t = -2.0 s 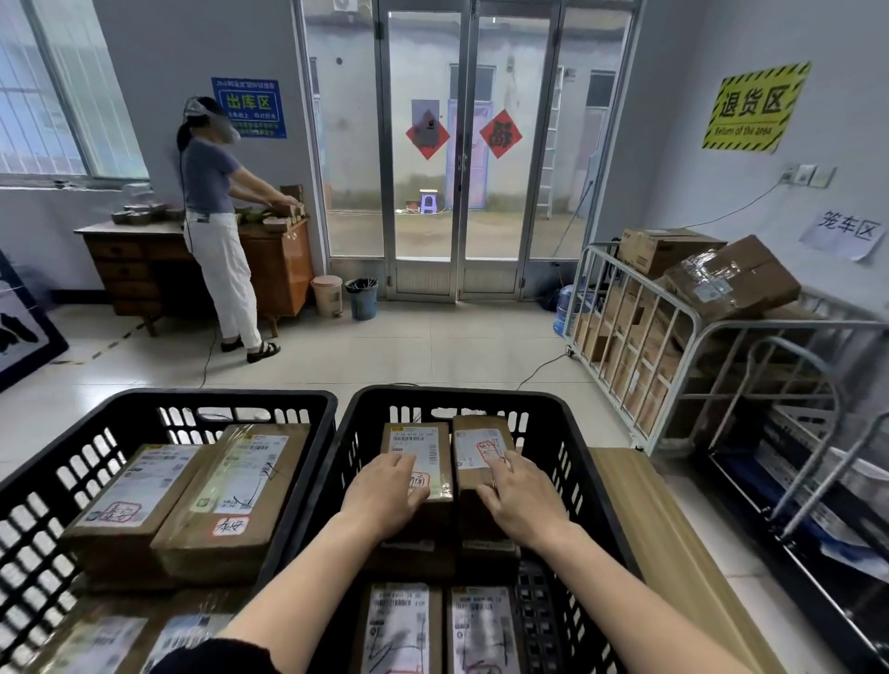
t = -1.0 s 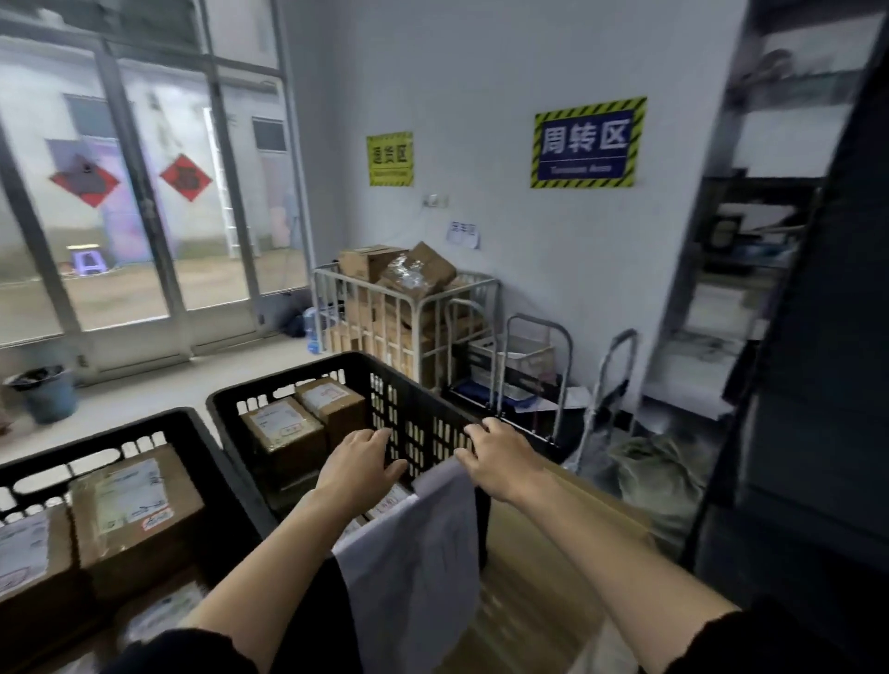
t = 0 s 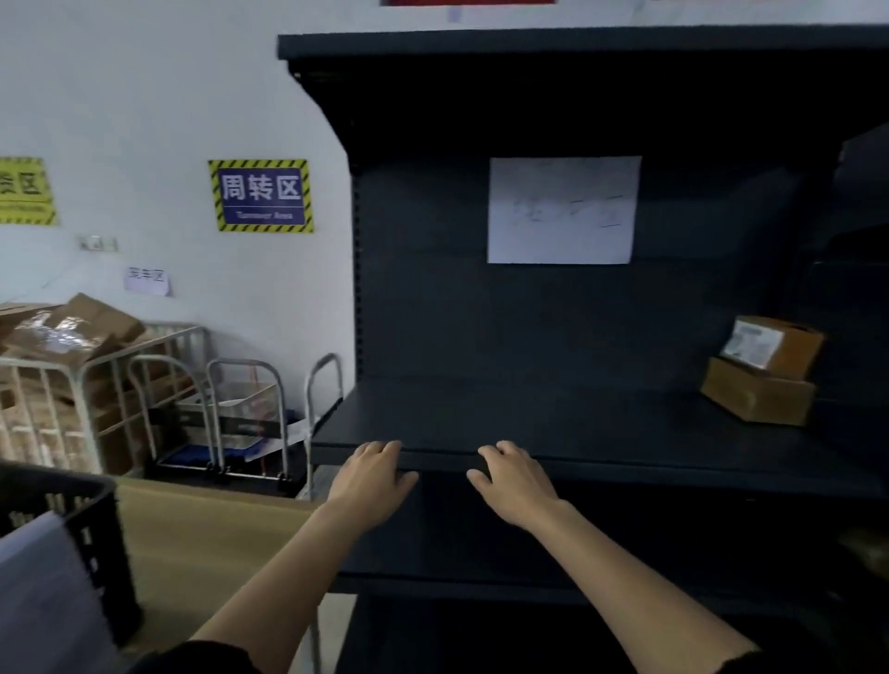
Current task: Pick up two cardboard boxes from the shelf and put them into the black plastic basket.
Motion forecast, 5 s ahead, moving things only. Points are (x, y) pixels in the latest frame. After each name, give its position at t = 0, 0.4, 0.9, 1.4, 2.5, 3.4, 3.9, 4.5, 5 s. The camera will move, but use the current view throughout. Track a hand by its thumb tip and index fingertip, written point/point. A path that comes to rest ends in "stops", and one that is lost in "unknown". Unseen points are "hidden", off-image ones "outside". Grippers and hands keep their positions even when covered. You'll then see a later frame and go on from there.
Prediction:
small cardboard box with blue-marked label: (772, 346) (772, 346) (772, 346) (772, 346) (765, 347) (644, 367) (630, 380) stops
left hand: (413, 468)/(396, 437) (577, 475)/(550, 436) (675, 456)/(649, 422) (693, 402)/(673, 378) (727, 374)/(701, 357) (641, 380)/(628, 357) (633, 375)/(593, 341) (737, 388)/(709, 364) (743, 373)/(735, 384)
right hand: (470, 466)/(481, 446) (637, 493)/(641, 472) (755, 486)/(760, 467) (771, 421)/(780, 415) (759, 329)/(786, 321) (658, 395)/(656, 375) (682, 385)/(683, 360) (795, 368)/(802, 377) (787, 384)/(779, 395)

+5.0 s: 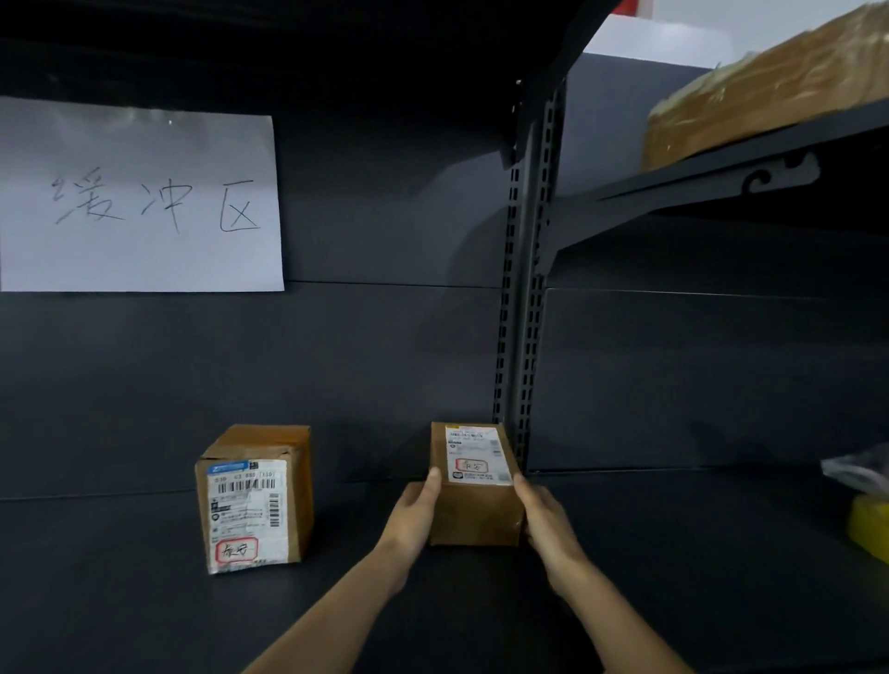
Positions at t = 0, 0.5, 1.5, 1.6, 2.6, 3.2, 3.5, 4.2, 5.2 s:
small cardboard box with blue-marked label: (254, 497) (254, 497) (254, 497) (254, 497) (157, 509) outside outside hidden hidden
larger cardboard box with yellow-marked label: (474, 482) (401, 484) (369, 479) (370, 479) (292, 481) outside outside hidden hidden
left hand: (438, 466)/(442, 477) (368, 536)/(356, 516) (223, 552)/(191, 530) (231, 553)/(202, 512) (145, 583)/(106, 525) outside unknown
right hand: (509, 474)/(502, 489) (419, 544)/(432, 514) (373, 527)/(392, 479) (373, 526)/(395, 476) (300, 546)/(323, 480) outside/(24, 559) outside unknown

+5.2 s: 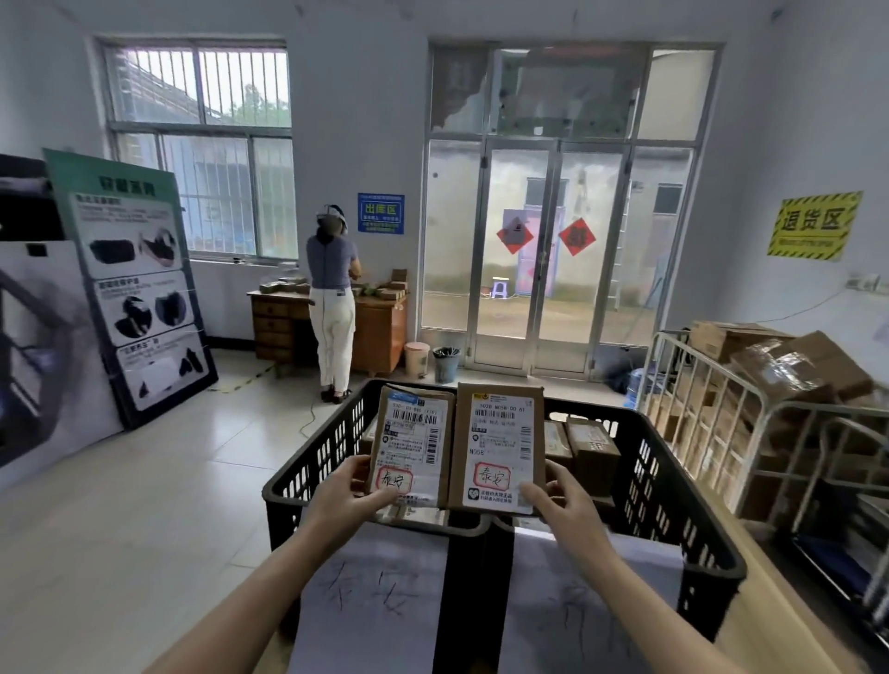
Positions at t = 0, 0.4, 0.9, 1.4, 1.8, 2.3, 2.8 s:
small cardboard box with blue-marked label: (413, 446) (370, 417) (365, 433) (364, 488) (370, 481) stops
larger cardboard box with yellow-marked label: (497, 449) (442, 418) (426, 439) (424, 492) (426, 483) (429, 488) (427, 479)
left hand: (402, 493)/(383, 464) (361, 458)/(345, 414) (352, 463)/(350, 432) (342, 519)/(358, 499) (346, 505)/(363, 493) (351, 505)/(361, 498) (382, 489)/(389, 458)
right hand: (519, 482)/(534, 456) (453, 442)/(472, 423) (433, 453)/(453, 440) (434, 505)/(449, 490) (435, 495)/(444, 492) (438, 498)/(446, 494) (412, 483)/(420, 462)

